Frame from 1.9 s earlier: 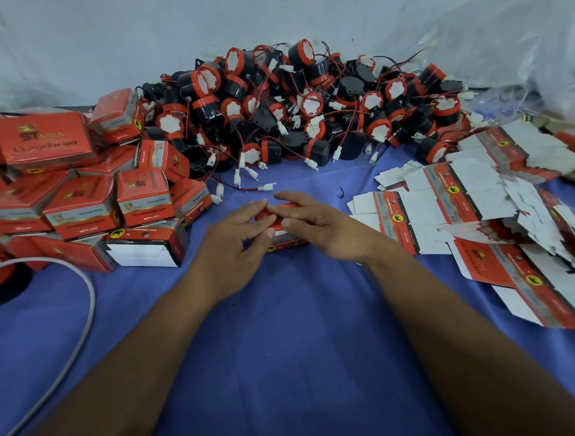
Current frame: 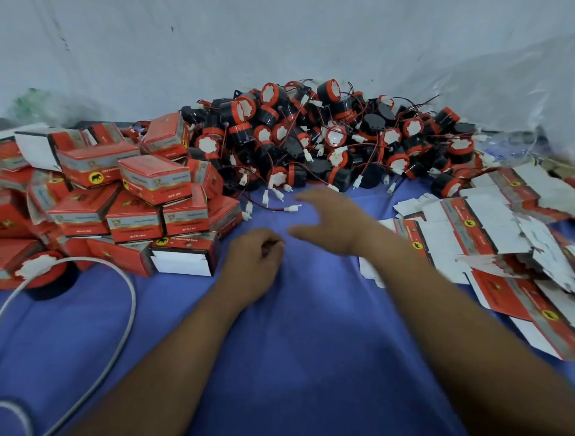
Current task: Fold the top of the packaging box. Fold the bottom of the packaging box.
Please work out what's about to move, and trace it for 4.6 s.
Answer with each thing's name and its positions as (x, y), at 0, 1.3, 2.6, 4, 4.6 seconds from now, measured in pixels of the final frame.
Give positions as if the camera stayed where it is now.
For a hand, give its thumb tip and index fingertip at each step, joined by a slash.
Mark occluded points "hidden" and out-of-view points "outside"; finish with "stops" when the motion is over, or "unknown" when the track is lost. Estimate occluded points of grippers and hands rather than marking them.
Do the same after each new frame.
red packaging box: (413, 239) (354, 195) (289, 242) (320, 226) (301, 233)
left hand: (275, 245)/(284, 249) (297, 235)/(285, 205) (281, 221)/(292, 218) (294, 233)/(288, 214) (289, 229)/(296, 221)
right hand: (289, 230)/(296, 196) (380, 184)/(377, 179) (288, 291)/(285, 230) (334, 216)/(325, 194) (309, 238)/(306, 202)

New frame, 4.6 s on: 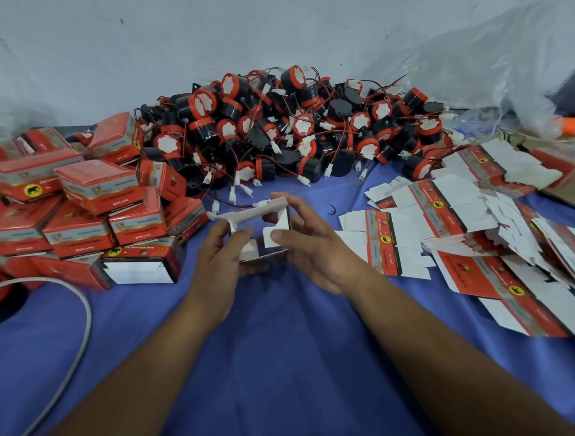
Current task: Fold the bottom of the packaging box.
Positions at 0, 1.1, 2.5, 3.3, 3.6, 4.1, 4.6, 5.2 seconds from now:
red packaging box: (257, 231) (275, 240) (264, 233) (263, 236) (260, 235) (263, 233) (258, 237) (255, 236)
left hand: (250, 226)/(257, 217) (300, 251)/(272, 205) (279, 256)/(252, 202) (279, 257)/(254, 205) (278, 253)/(249, 202) (271, 257)/(258, 198) (273, 251)/(260, 201) (271, 247)/(249, 203)
right hand: (270, 235)/(265, 197) (288, 192)/(258, 203) (271, 213)/(269, 191) (264, 219)/(275, 183) (265, 214)/(272, 181) (273, 214)/(265, 185) (267, 216)/(261, 185) (268, 218)/(256, 194)

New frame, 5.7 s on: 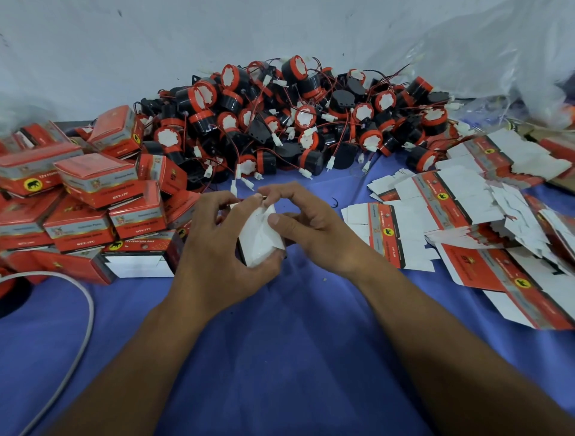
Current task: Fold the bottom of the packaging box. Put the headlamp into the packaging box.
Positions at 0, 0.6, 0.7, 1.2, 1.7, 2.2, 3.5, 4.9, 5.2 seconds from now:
red packaging box: (260, 234) (263, 232) (267, 233) (260, 226) (267, 228) (271, 230) (284, 241) (289, 240) (290, 241)
black and red headlamp: (312, 161) (312, 161) (312, 161) (312, 161) (312, 161) (310, 160) (287, 225) (291, 236) (290, 238)
left hand: (275, 244)/(253, 198) (280, 257)/(253, 192) (274, 254)/(259, 195) (263, 249)/(245, 216) (268, 240)/(255, 229) (267, 245)/(251, 225) (276, 253)/(266, 231) (272, 238)/(269, 243) (275, 241)/(272, 245)
right hand: (270, 215)/(263, 204) (260, 222)/(273, 175) (260, 227)/(277, 175) (276, 243)/(259, 202) (276, 225)/(278, 208) (318, 175)/(313, 152) (301, 231)/(282, 221) (288, 211)/(299, 216) (295, 217)/(287, 202)

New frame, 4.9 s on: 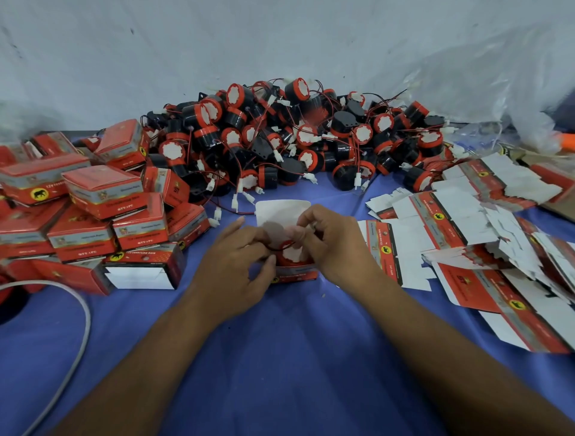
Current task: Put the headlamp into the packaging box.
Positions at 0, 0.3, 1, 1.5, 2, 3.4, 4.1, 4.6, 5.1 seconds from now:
left hand: (272, 253)/(268, 258) (275, 257)/(271, 260) (285, 259)/(268, 233) (280, 258)/(277, 258) (276, 247)/(276, 256) (277, 258)/(282, 242) (273, 269)/(279, 247) (273, 265)/(282, 246) (267, 259)/(278, 237)
right hand: (289, 227)/(299, 232) (295, 233)/(288, 218) (282, 252)/(285, 268) (324, 228)/(324, 220) (288, 244)/(300, 216) (297, 251)/(283, 239) (299, 250)/(285, 239) (297, 257)/(286, 237) (296, 256)/(286, 229)

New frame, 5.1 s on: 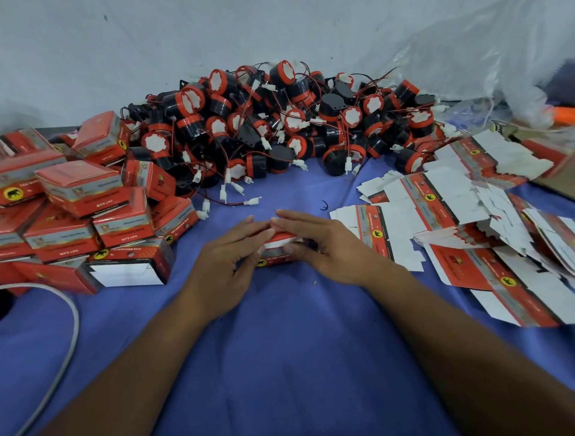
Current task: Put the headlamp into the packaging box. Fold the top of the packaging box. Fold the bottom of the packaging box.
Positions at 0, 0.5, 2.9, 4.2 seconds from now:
red packaging box: (279, 245) (275, 238) hidden (20, 124)
red packaging box: (375, 236) (375, 236) (368, 255) (260, 210)
left hand: (257, 249)/(267, 226) (254, 246)/(263, 227) (112, 132)/(86, 109) (283, 240)/(257, 202)
right hand: (286, 245)/(275, 217) (290, 237)/(300, 238) (351, 238)/(370, 213) (274, 205)/(251, 198)

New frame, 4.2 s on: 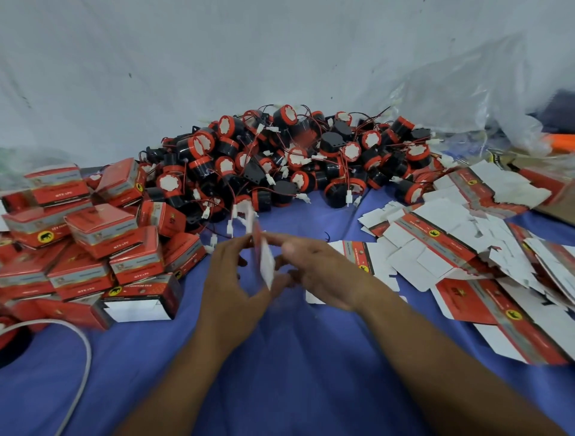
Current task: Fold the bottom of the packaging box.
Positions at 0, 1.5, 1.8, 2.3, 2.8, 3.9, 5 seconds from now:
red packaging box: (261, 249) (265, 283) (264, 278) (270, 264) (258, 275) (229, 242) (272, 261)
left hand: (285, 275)/(260, 239) (258, 257)/(278, 251) (228, 248)/(275, 260) (256, 257)/(262, 269) (238, 254)/(264, 250) (202, 248)/(222, 236) (270, 269)/(263, 245)
right hand: (274, 244)/(254, 236) (258, 279)/(256, 238) (256, 272)/(256, 236) (280, 236)/(272, 232) (258, 258)/(251, 240) (279, 243)/(250, 245) (272, 248)/(268, 216)

